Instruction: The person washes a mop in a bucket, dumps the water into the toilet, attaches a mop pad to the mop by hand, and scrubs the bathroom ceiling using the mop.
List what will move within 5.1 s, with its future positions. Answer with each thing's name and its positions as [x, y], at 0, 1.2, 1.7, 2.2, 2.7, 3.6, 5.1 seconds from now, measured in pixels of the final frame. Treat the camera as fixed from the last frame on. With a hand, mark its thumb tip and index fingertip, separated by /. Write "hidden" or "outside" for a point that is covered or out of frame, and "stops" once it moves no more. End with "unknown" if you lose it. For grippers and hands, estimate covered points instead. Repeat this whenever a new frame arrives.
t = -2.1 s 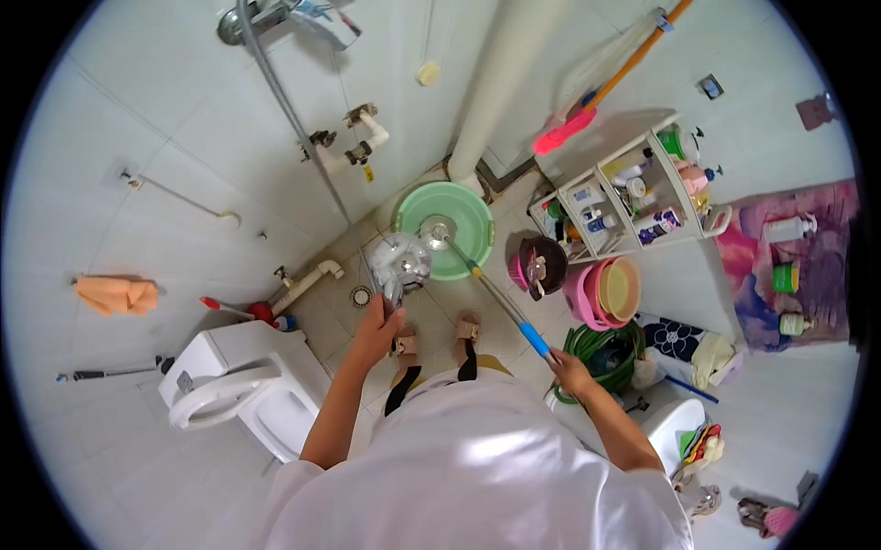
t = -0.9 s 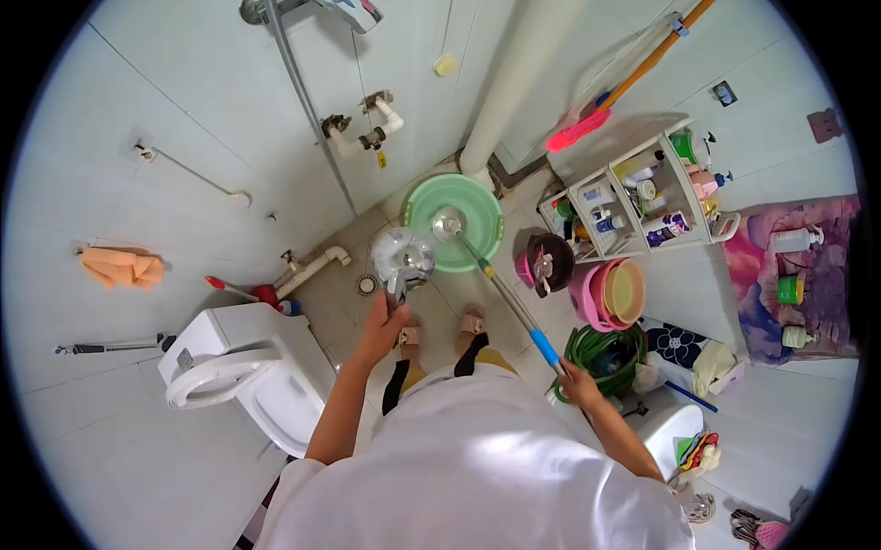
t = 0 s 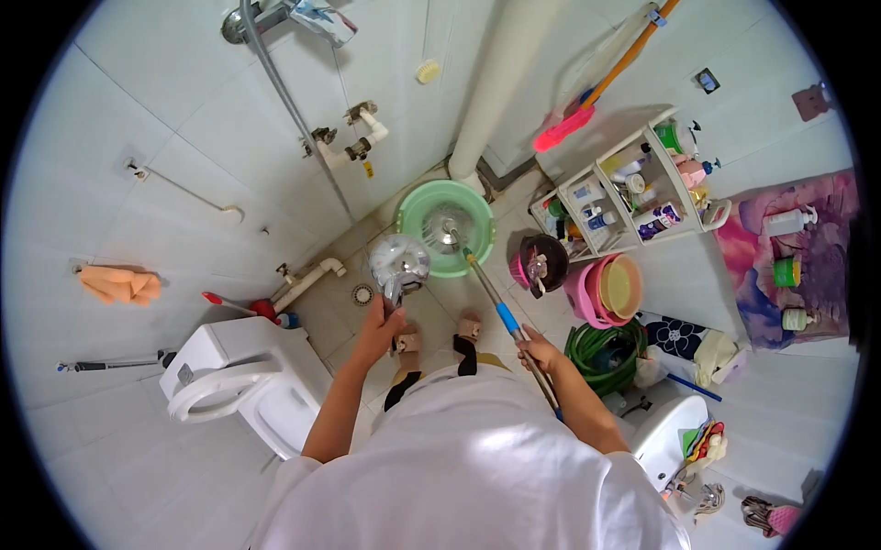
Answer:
spin mop with steel pole and blue grips: [486, 282] [491, 284] [477, 282] [480, 279] [491, 290] [498, 298] [481, 289]
right hand: [520, 343]/[523, 328] [535, 353]/[534, 339] [521, 345]/[519, 330] [521, 340]/[521, 324] [533, 361]/[534, 342] [559, 383]/[556, 364] [519, 357]/[517, 333]

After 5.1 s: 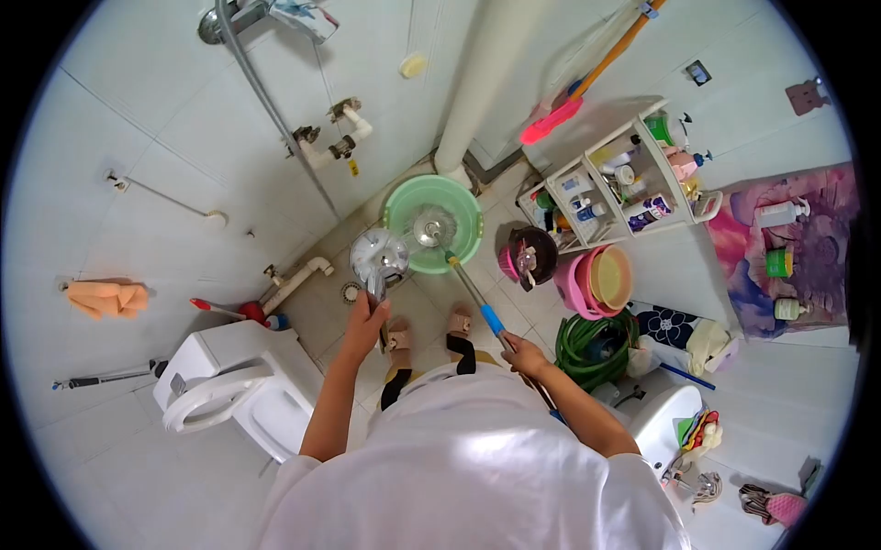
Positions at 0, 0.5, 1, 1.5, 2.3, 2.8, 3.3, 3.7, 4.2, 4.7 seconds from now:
spin mop with steel pole and blue grips: [471, 285] [494, 294] [493, 275] stops
chrome handheld shower head: [377, 261] [391, 255] [424, 232] [464, 238] [498, 192] [488, 185] [522, 185] [512, 181] [469, 126] hidden
chrome faucet lever: [306, 19] [306, 19] [306, 19] [306, 19] [299, 1] [303, 4] outside [306, 2] stops
left hand: [385, 304]/[378, 306] [397, 292]/[391, 296] [429, 272]/[421, 277] [476, 277]/[460, 277] [314, 25]/outside [315, 17]/outside [320, 32]/outside [344, 57]/[347, 14] [433, 222]/[404, 180] [179, 8]/outside
right hand: [511, 354]/[509, 330] [574, 389]/[557, 361] [483, 313]/[481, 304] [468, 305]/[465, 289] [488, 254]/[489, 249] [484, 247]/[481, 241] [508, 235]/[507, 236] [499, 227]/[499, 231] [478, 186]/[461, 183] [519, 283]/[501, 265]

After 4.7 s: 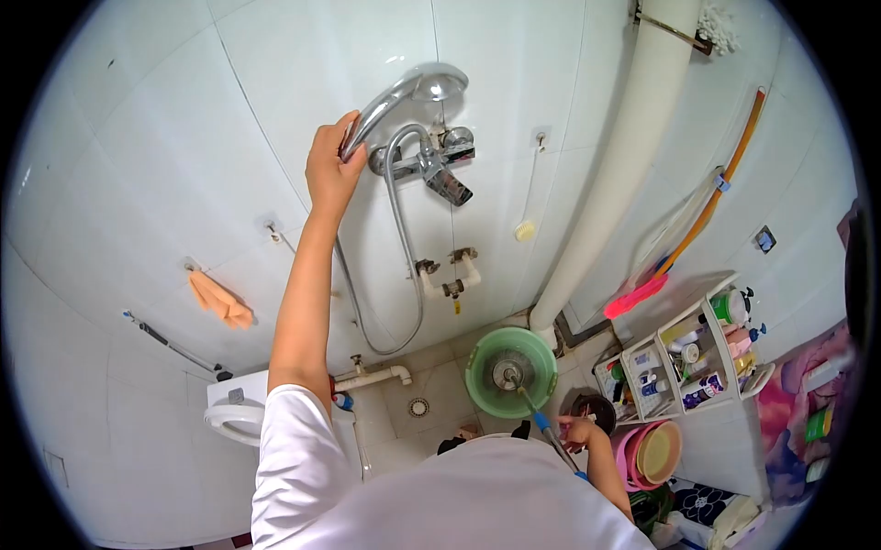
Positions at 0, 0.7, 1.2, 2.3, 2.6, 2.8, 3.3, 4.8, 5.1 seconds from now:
spin mop with steel pole and blue grips: [542, 422] [558, 406] [547, 385] [559, 404] [559, 413] [564, 404] [561, 405] [552, 512] [528, 529]
chrome handheld shower head: [410, 88] [437, 122] stops
left hand: [364, 150]/[358, 118] [378, 163]/[388, 140] [481, 337]/[481, 329] [578, 398]/[575, 403] [572, 411]/[568, 421] [581, 406]/[578, 417] [577, 412]/[574, 424] [551, 481]/[550, 484] [530, 499]/[524, 502]
right hand: [561, 440]/[553, 421] [579, 443]/[592, 426] [592, 454]/[597, 454] [649, 473]/[655, 485] [632, 482]/[640, 483] [678, 515]/[685, 514] [693, 532]/[700, 524] unknown

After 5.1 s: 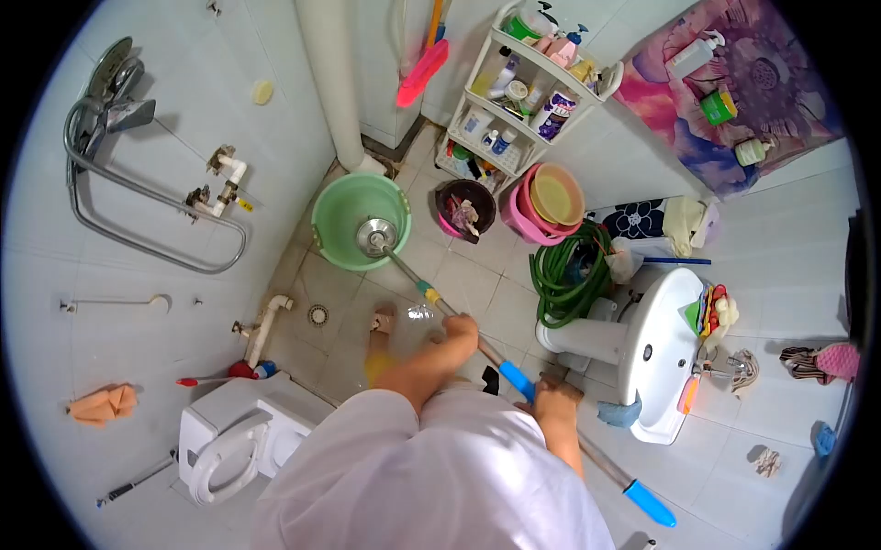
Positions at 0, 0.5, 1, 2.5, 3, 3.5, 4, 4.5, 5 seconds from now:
spin mop with steel pole and blue grips: [482, 344] [437, 311] [477, 325] [393, 259] [400, 258] [401, 270] [404, 271] stops
left hand: [461, 314]/[460, 321] [392, 249]/[413, 263] [434, 250]/[430, 257] [249, 127]/[276, 115] [267, 143]/[278, 146] [231, 124]/[277, 102] [269, 123]/[293, 109] [289, 165]/[301, 160] [249, 122]/[295, 116]
right hand: [529, 401]/[541, 384] [536, 480]/[539, 466] [486, 379]/[500, 343] [442, 360]/[455, 324] [448, 353]/[461, 319] [459, 374]/[472, 336] [457, 376]/[471, 335] [455, 364]/[466, 326] [469, 378]/[479, 337]

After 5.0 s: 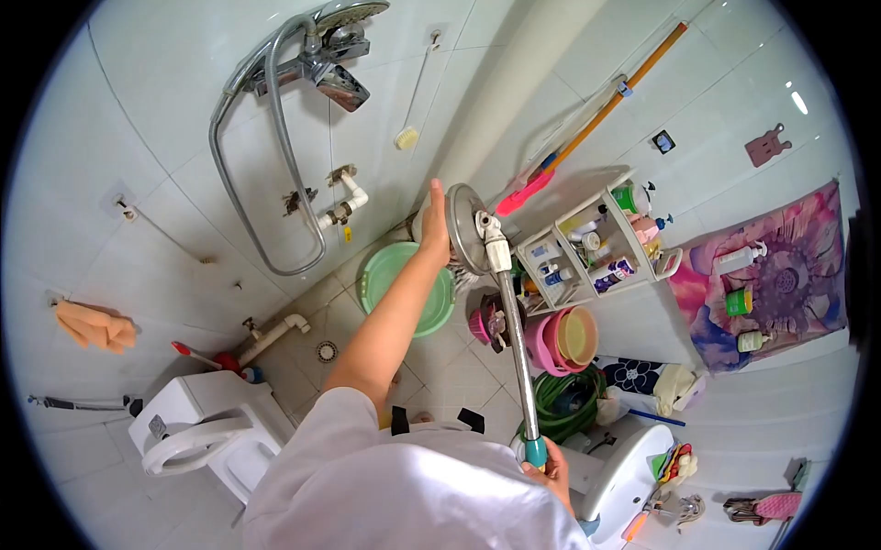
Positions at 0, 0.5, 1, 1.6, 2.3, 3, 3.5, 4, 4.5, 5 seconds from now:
left hand: [431, 182]/[461, 199] [437, 201]/[454, 204] [436, 190]/[441, 197] [451, 204]/[470, 209] [427, 192]/[459, 201] [447, 243]/[445, 231] [436, 200]/[464, 209] [449, 234]/[455, 229] [436, 200]/[461, 212] [431, 216]/[442, 218]

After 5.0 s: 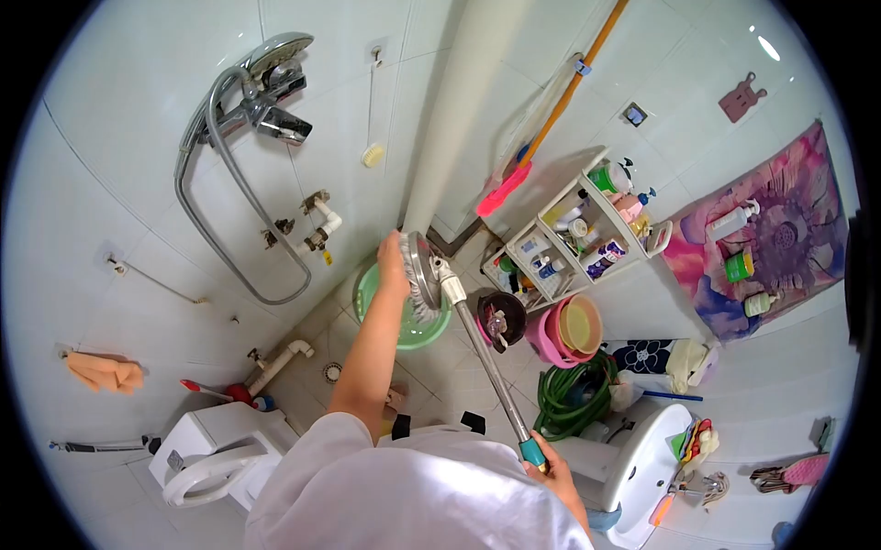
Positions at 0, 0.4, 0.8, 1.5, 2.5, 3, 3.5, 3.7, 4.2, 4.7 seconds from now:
spin mop with steel pole and blue grips: [498, 388] [511, 390] [535, 403] [576, 399] [712, 287] [749, 261] [719, 238] [631, 252] [594, 363] [593, 349]
left hand: [398, 230]/[410, 230] [525, 269]/[521, 219] [529, 263]/[536, 206] [559, 165]/[592, 142] unknown
right hand: [525, 465]/[539, 431] [523, 461]/[518, 434] [532, 475]/[525, 446] [537, 469]/[545, 425] [577, 392]/[573, 379] [646, 394]/[641, 367] [584, 447]/[602, 416] [574, 463]/[590, 438] [559, 499]/[567, 478] [567, 490]/[576, 473]

